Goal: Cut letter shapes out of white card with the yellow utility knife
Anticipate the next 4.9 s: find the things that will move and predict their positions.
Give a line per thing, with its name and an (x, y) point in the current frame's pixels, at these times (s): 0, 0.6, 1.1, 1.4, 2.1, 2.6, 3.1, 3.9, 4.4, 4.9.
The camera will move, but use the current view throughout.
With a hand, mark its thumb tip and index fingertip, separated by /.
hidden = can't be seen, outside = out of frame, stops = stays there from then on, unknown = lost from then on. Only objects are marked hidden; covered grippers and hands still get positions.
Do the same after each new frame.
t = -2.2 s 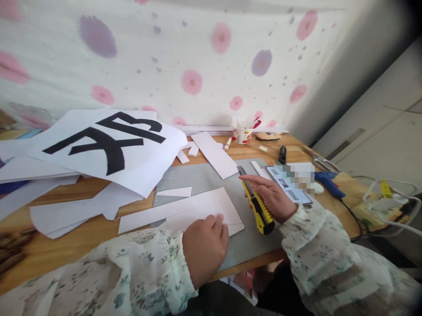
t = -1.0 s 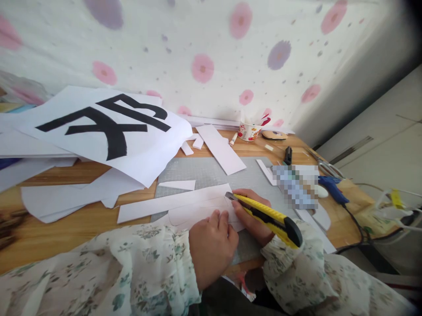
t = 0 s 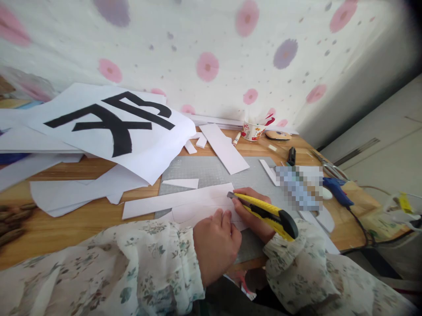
yellow utility knife: (265, 212) (267, 221) (272, 226) (272, 226) (287, 204) (274, 214) (275, 210) (274, 203) (285, 204) (302, 210)
large notched white card with pencil outlines: (198, 205) (198, 205) (198, 205) (198, 205) (193, 215) (182, 219) (200, 230) (221, 220) (226, 216) (228, 220)
left hand: (230, 231)/(232, 227) (230, 230)/(232, 227) (229, 230)/(232, 226) (230, 231)/(232, 227) (176, 225)/(182, 207) (148, 222)/(152, 211) (167, 295)/(175, 249) outside/(237, 279) (235, 306)/(248, 278) (185, 187)/(190, 178)
right hand: (234, 199)/(233, 197) (237, 204)/(234, 202) (238, 209)/(237, 209) (238, 210)/(237, 209) (258, 221)/(254, 226) (251, 220)/(243, 220) (247, 215)/(240, 213) (254, 203)/(250, 203) (259, 201)/(255, 202) (261, 204)/(255, 206)

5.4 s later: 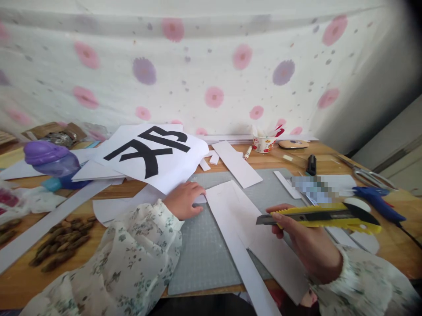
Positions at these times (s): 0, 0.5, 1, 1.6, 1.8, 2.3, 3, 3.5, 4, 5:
yellow utility knife: (320, 217) (257, 182) (248, 193) (246, 195) (246, 195) (246, 201) (257, 215) (268, 231) (291, 263) (297, 228)
small tapered white card strip: (200, 199) (196, 190) (187, 195) (187, 195) (187, 195) (187, 195) (187, 195) (187, 195) (187, 195) hidden
left hand: (199, 206)/(205, 197) (197, 193)/(199, 188) (216, 219)/(219, 206) (217, 221)/(218, 205) (217, 221)/(218, 204) (219, 219)/(217, 204) (218, 217)/(218, 207) (217, 218)/(219, 205) (217, 216)/(218, 206) (225, 197)/(221, 186)
right hand: (273, 211)/(269, 212) (228, 186)/(230, 186) (223, 192)/(225, 187) (221, 194)/(223, 190) (222, 195)/(223, 191) (222, 199)/(223, 196) (230, 211)/(230, 208) (235, 222)/(236, 217) (248, 244)/(247, 238) (268, 235)/(268, 236)

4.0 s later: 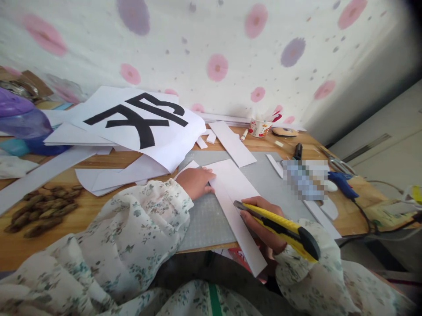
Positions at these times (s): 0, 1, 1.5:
yellow utility knife: (278, 225) (286, 198) (316, 171)
left hand: (213, 190)/(214, 182) (221, 174)/(217, 163) (217, 172)/(210, 165)
right hand: (242, 211)/(242, 207) (262, 204)/(260, 206) (289, 164)/(275, 166)

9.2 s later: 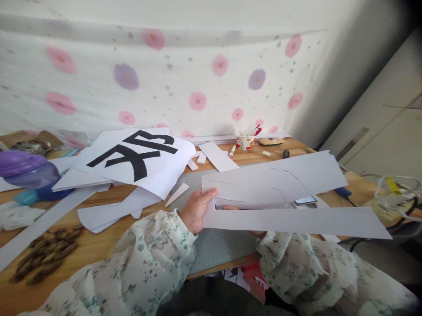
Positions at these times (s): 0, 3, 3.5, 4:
large notched white card with pencil outlines: (277, 193) hidden (214, 173) (219, 169)

